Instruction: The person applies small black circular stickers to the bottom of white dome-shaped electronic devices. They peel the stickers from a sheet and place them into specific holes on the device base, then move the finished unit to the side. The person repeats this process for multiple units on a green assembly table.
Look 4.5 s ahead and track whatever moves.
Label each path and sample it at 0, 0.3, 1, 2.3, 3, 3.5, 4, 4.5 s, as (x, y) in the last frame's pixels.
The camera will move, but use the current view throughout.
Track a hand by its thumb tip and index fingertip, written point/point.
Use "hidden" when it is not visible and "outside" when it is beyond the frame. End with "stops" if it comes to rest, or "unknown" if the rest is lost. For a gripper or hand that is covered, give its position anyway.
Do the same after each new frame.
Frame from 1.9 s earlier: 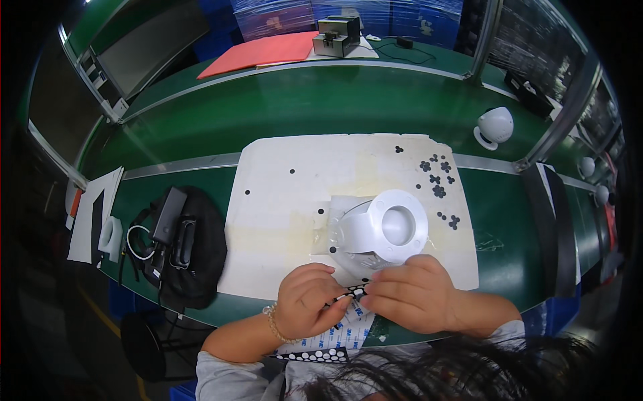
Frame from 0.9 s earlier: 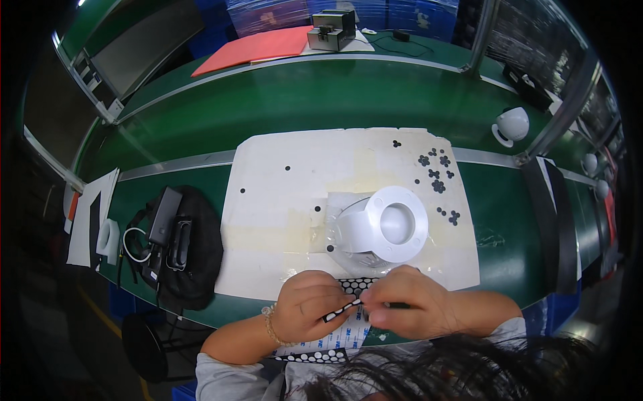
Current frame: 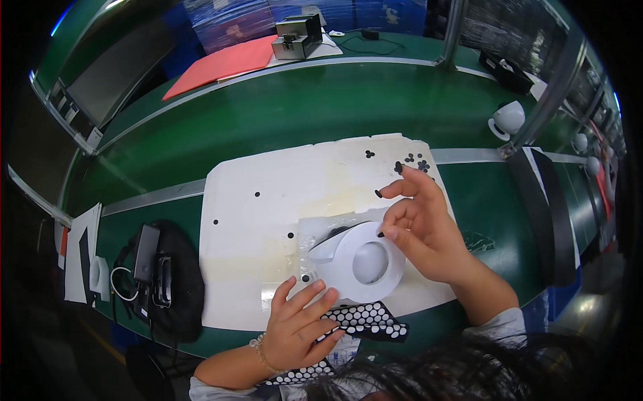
partly used honeycomb sticker sheet: (357, 321) (358, 320) (355, 321) (356, 321) (357, 322) (351, 325) (345, 327) (357, 322)
small black round sticker: (379, 193) (380, 206) (349, 250) stops
small black round sticker: (399, 167) (397, 194) (349, 204) (366, 292) stops
right hand: (393, 232)/(397, 169) (393, 240)/(388, 195) (360, 249)/(352, 206) (378, 296)/(378, 290) (357, 252)/(346, 242) (380, 340)/(376, 311) (370, 334)/(364, 318) (403, 287)/(403, 278)

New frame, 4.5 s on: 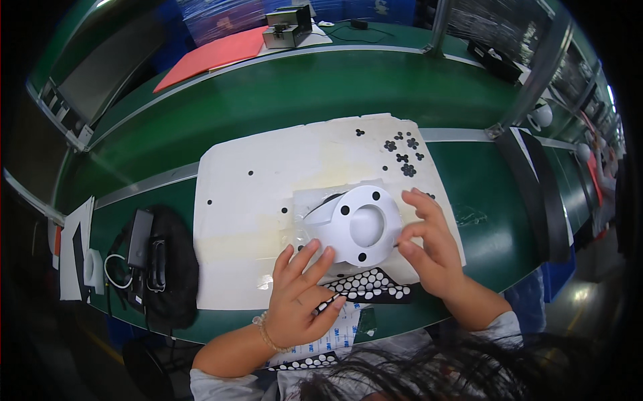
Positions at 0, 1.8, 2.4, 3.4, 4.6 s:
white dome-shaped device: (356, 226) (408, 90) (470, 88) stops
partly used honeycomb sticker sheet: (356, 290) (230, 250) (242, 247) (242, 226) (242, 226)
blue bin with plastic liner: hidden hidden (517, 333) (502, 316) (508, 319)
left hand: (339, 299)/(327, 300) (195, 224)/(192, 212) (219, 265)/(217, 224) (333, 364)/(360, 339) (331, 344)/(349, 318)
right hand: (399, 253)/(398, 244) (398, 116)/(399, 112) (514, 301)/(519, 293) (472, 333)/(476, 328) (482, 331)/(486, 328)

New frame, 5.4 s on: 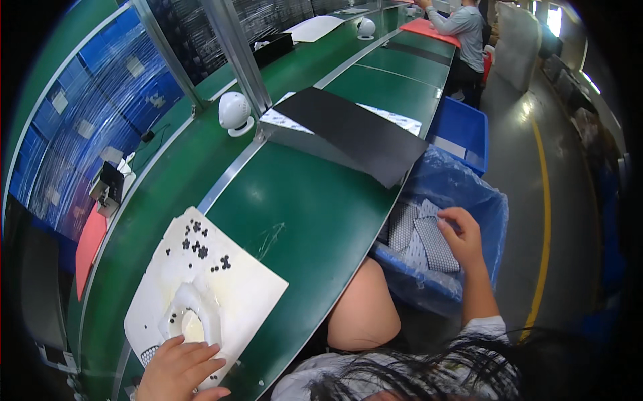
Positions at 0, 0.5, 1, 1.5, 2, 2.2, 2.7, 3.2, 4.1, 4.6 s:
blue bin with plastic liner: (437, 231) (439, 235) (437, 250) (436, 249) (446, 243) stops
long black sheet: (352, 130) (352, 130) (352, 130) (352, 130) (352, 130) (351, 138) (318, 194) (227, 242) stops
stack of white 3M adhesive sheets: (327, 138) (327, 138) (327, 138) (327, 138) (327, 138) (337, 139) (352, 180) (335, 188) (335, 190) (334, 181)
left hand: (222, 393)/(217, 359) (252, 346)/(256, 314) (253, 362)/(261, 338) (261, 367)/(263, 337) (306, 210)/(297, 174) (322, 155)/(320, 159) (294, 234)/(288, 213) (214, 279)/(202, 257) (335, 280)/(336, 250) (371, 231)/(372, 205)
right hand: (440, 227)/(441, 217) (481, 278)/(482, 271) (459, 314)/(475, 302) (475, 301)/(497, 294) (403, 112)/(398, 111) (404, 130)/(398, 129) (369, 253)/(377, 223) (384, 232)/(380, 211) (387, 242)/(377, 242) (417, 219)/(405, 229)

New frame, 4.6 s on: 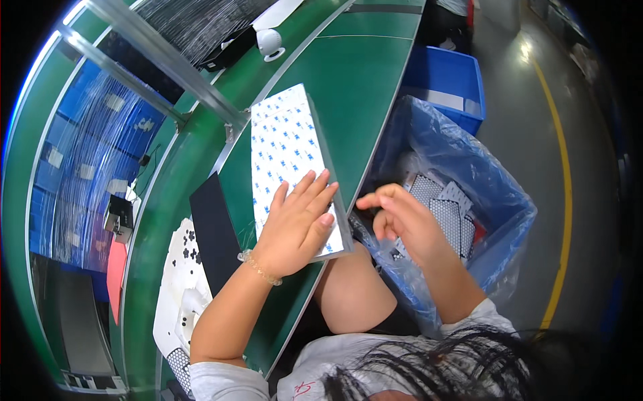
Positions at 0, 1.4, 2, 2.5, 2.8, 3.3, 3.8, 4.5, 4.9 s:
stack of white 3M adhesive sheets: (291, 168) (291, 181) (287, 187) (290, 182) (291, 180) (296, 179) (304, 175) (291, 180) (291, 180)
strip of clear tape: hidden hidden (277, 312) (265, 286) (264, 285) (265, 281) (240, 231) (200, 278) (413, 250)
left hand: (328, 217)/(332, 186) (319, 206)/(321, 175) (277, 315)/(270, 315) (250, 298)/(244, 301) (249, 296)/(243, 301) (247, 287)/(240, 287) (207, 233)/(202, 237) (180, 290)/(177, 282) (344, 311)/(354, 274)
right hand: (384, 195)/(373, 207) (308, 354)/(308, 350) (293, 366)/(281, 361) (290, 275)/(275, 271) (289, 279)/(280, 273) (295, 284)/(288, 280) (317, 284)/(313, 283) (267, 318)/(241, 270) (437, 250)/(435, 235)

